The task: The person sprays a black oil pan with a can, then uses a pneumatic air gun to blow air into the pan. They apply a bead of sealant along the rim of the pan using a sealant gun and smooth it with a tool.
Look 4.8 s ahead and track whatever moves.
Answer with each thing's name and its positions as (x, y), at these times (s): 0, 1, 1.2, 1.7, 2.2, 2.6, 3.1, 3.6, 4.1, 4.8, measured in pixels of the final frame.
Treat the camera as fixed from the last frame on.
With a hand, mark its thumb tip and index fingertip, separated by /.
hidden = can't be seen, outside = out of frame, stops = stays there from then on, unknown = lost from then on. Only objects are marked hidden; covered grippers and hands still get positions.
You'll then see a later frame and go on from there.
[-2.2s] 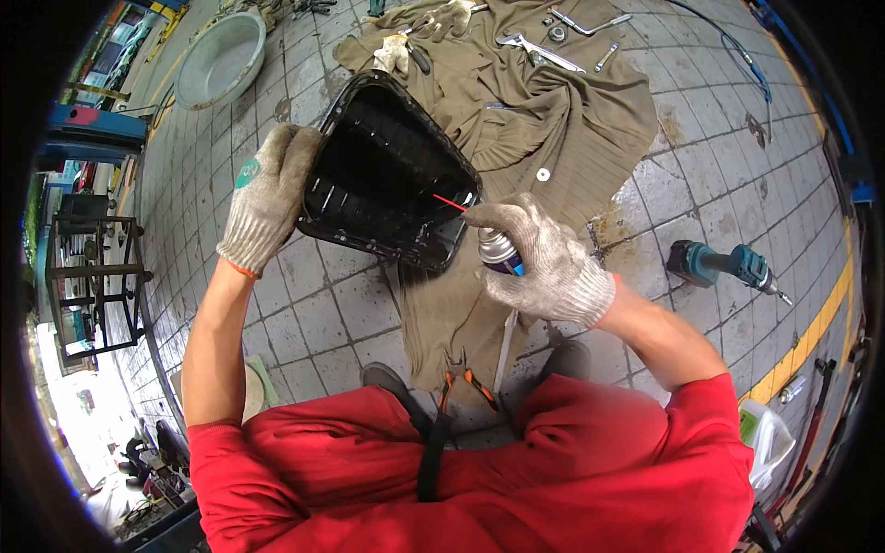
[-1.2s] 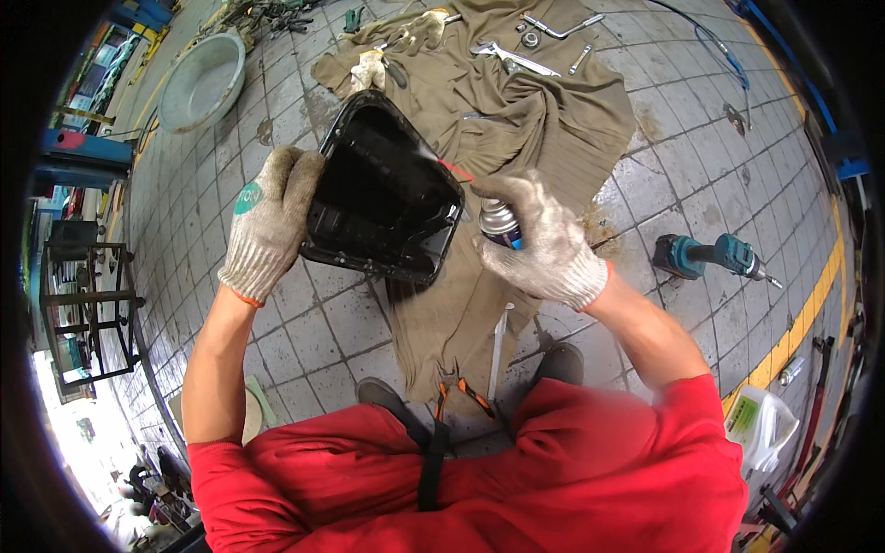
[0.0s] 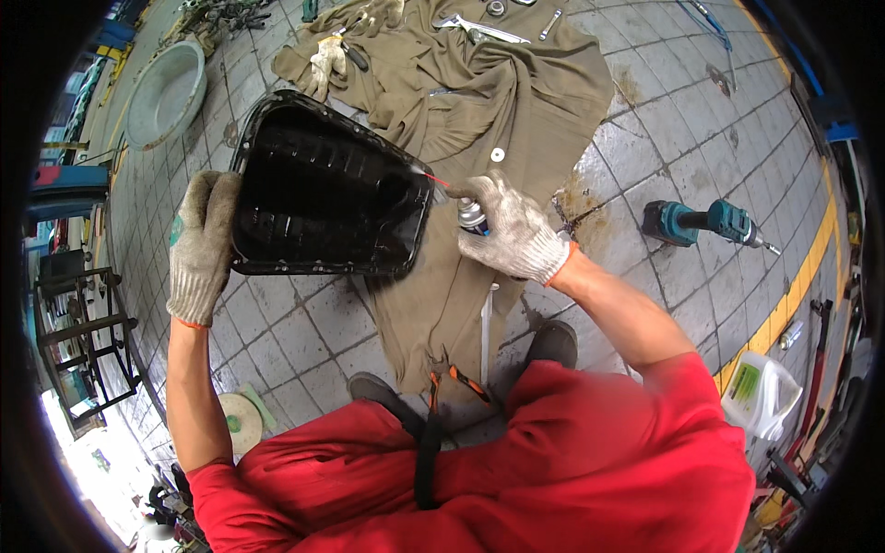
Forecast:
black oil pan: (326, 189) (314, 193) (320, 199) (323, 223) (314, 229) (304, 208) (309, 207) (332, 193) (353, 191) (353, 201)
spray can with red straw: (474, 220) (483, 225) (482, 232) (471, 270) (475, 247) (480, 225) (426, 209) (423, 222) (434, 211) (450, 207)
left hand: (229, 188)/(226, 183) (207, 185)/(204, 155) (218, 165)/(206, 162) (228, 203)/(204, 206) (224, 212)/(220, 231) (221, 210)/(217, 219) (230, 213)/(206, 217) (263, 190)/(255, 198) (297, 199)/(286, 208) (305, 228)/(292, 240)
right hand: (466, 232)/(457, 190) (472, 232)/(468, 190) (472, 250)/(462, 208) (464, 283)/(451, 244) (463, 266)/(451, 213) (456, 245)/(448, 192) (416, 225)/(406, 185) (424, 235)/(405, 198) (424, 224)/(420, 188) (434, 216)/(437, 178)

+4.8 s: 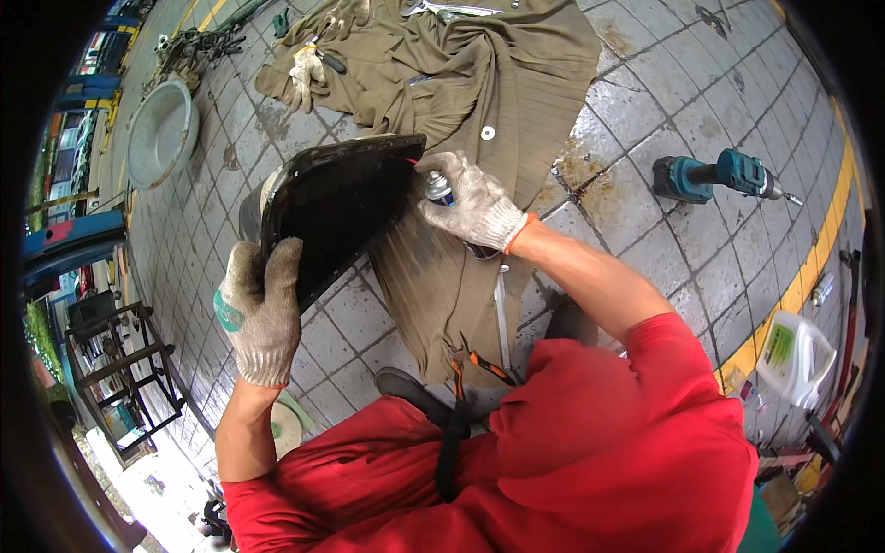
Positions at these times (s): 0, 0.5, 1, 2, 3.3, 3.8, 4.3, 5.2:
black oil pan: (332, 210) (339, 221) (344, 223) (354, 221) (361, 221) (359, 221) (361, 218) (323, 149)
spray can with red straw: (442, 195) (453, 211) (447, 225) (452, 209) (429, 233) (421, 282) (432, 243) (522, 242)
left hand: (290, 245)/(281, 258) (318, 282)/(305, 293) (329, 282)/(319, 288) (358, 304)/(342, 305) (363, 307)/(349, 305) (370, 298)/(348, 309) (376, 297)/(350, 306) (212, 147)/(203, 137)
right hand: (427, 206)/(425, 167) (439, 224)/(436, 182) (441, 237)/(428, 200) (439, 223)/(435, 180) (426, 251)/(417, 211) (424, 288)/(403, 258) (428, 255)/(429, 223) (498, 220)/(511, 176)

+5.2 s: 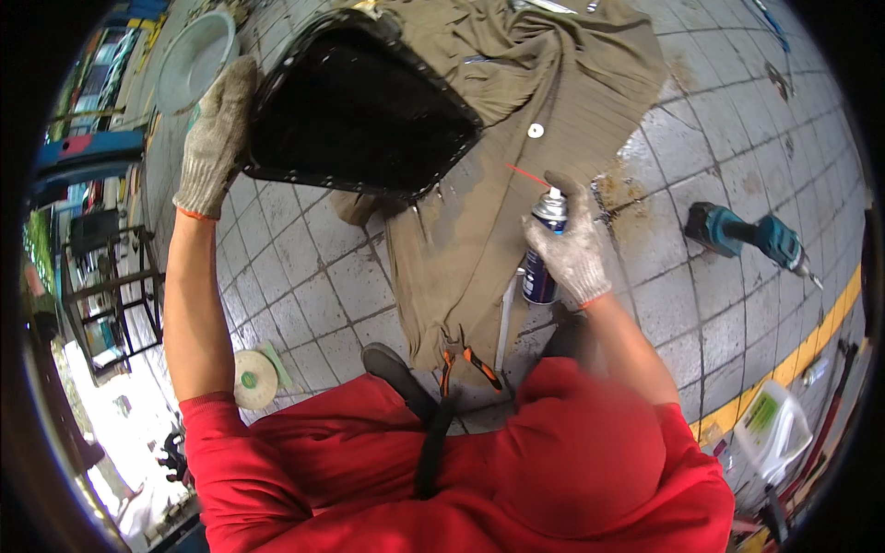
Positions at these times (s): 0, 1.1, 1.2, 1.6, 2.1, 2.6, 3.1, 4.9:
black oil pan: (359, 108) hidden hidden (405, 77) (412, 105) (476, 109) (472, 98) (509, 112)
spray can with red straw: (545, 249) (525, 225) (508, 227) (454, 248) (438, 255) (427, 247) (421, 233) (464, 179)
right hand: (526, 221)/(549, 178) (506, 228)/(513, 181) (491, 234)/(495, 190) (442, 259)/(429, 211) (426, 270)/(414, 223) (418, 262)/(406, 220) (414, 247)/(404, 208) (451, 193)/(456, 155)

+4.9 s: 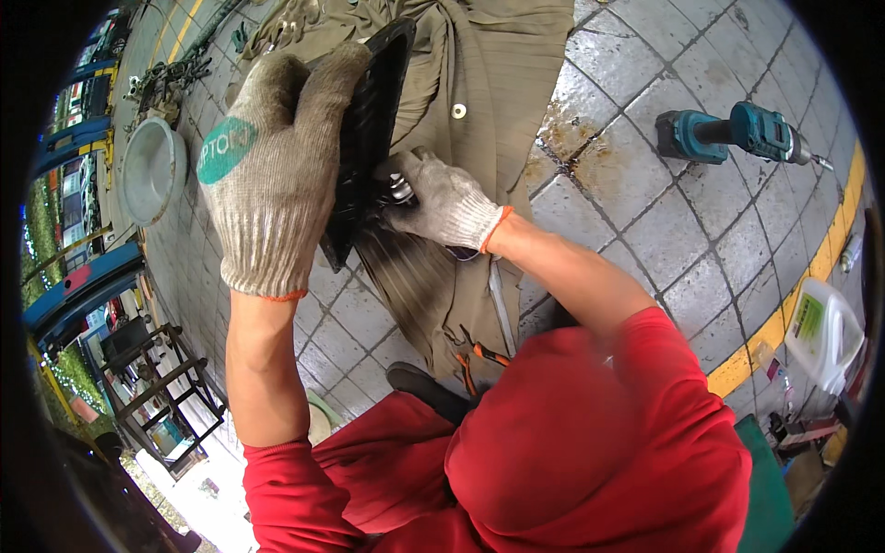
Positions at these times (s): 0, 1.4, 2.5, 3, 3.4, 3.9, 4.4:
black oil pan: (362, 138) (384, 132) (385, 140) (373, 156) (357, 156) (337, 147) (320, 144)
spray can with red straw: (402, 194) (391, 230) (408, 219) (385, 231) (385, 265) (383, 266) (396, 261)
left hand: (341, 80)/(333, 65) (384, 155)/(340, 133) (374, 164)/(323, 185) (328, 180)/(308, 175) (295, 154)/(285, 132) (276, 108)/(256, 120) (248, 98)/(231, 104)
right hand: (394, 212)/(386, 174) (393, 280)/(364, 257) (399, 236)/(396, 195) (380, 254)/(369, 214) (391, 283)/(355, 257) (393, 292)/(362, 272) (387, 267)/(367, 243)

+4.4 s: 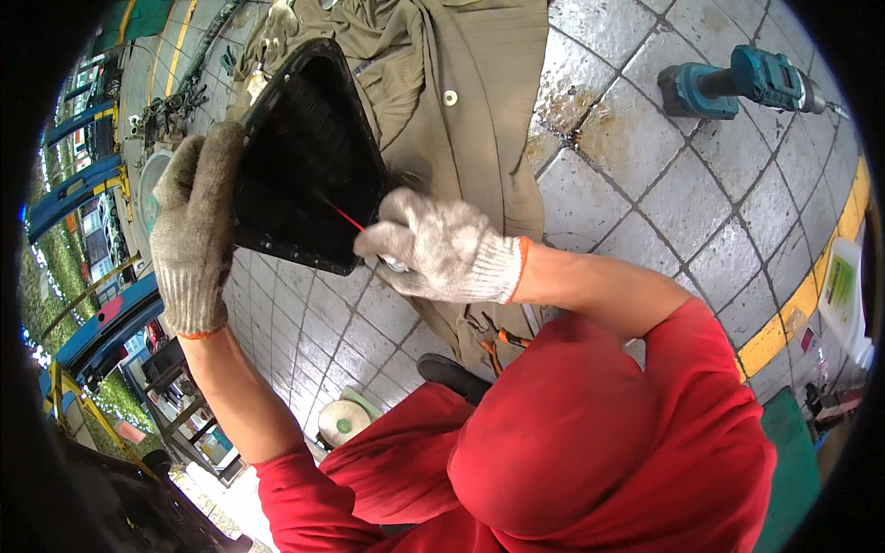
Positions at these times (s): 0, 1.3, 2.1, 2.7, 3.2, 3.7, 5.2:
black oil pan: (304, 159) (276, 193) (268, 186) (238, 110) (253, 51) (245, 101) (238, 66)
spray can with red straw: (396, 261) (488, 184) (558, 109) (544, 18) outside outside outside
teal cordless impact wrench: (736, 83) (736, 83) (736, 83) (736, 83) (736, 83) (736, 83) (819, 106)
left hand: (223, 134)/(214, 138) (168, 190)/(169, 166) (139, 204)/(146, 199) (168, 137)/(144, 133) (216, 70)/(202, 102) (186, 109)/(181, 120) (184, 52)/(191, 58)
right hand: (389, 267)/(364, 247) (467, 202)/(476, 145) (532, 109)/(566, 51) (525, 19)/outside outside outside unknown

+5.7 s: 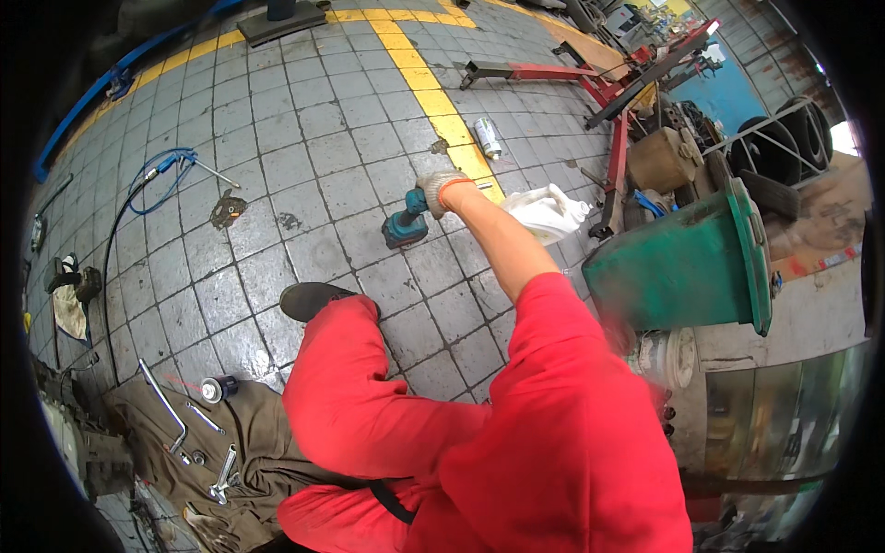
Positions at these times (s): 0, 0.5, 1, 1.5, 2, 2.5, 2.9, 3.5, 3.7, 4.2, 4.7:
teal cordless impact wrench: (411, 217) (379, 228) hidden hidden hidden hidden hidden hidden hidden hidden hidden
blue pneumatic air gun with hose: (177, 160) (177, 160) (186, 153) (178, 238) (206, 293) (118, 312) (163, 488) (207, 531) (192, 530) (186, 522) (184, 520)
right hand: (441, 217)/(425, 193) (282, 186)/(264, 174) (208, 158)/(206, 138) (195, 252)/(190, 232) (199, 258)/(196, 278) (128, 290)/(114, 303) (177, 478)/(161, 481) (218, 527)/(204, 527) (215, 527)/(202, 525) (201, 524)/(194, 519) (198, 522)/(188, 515)

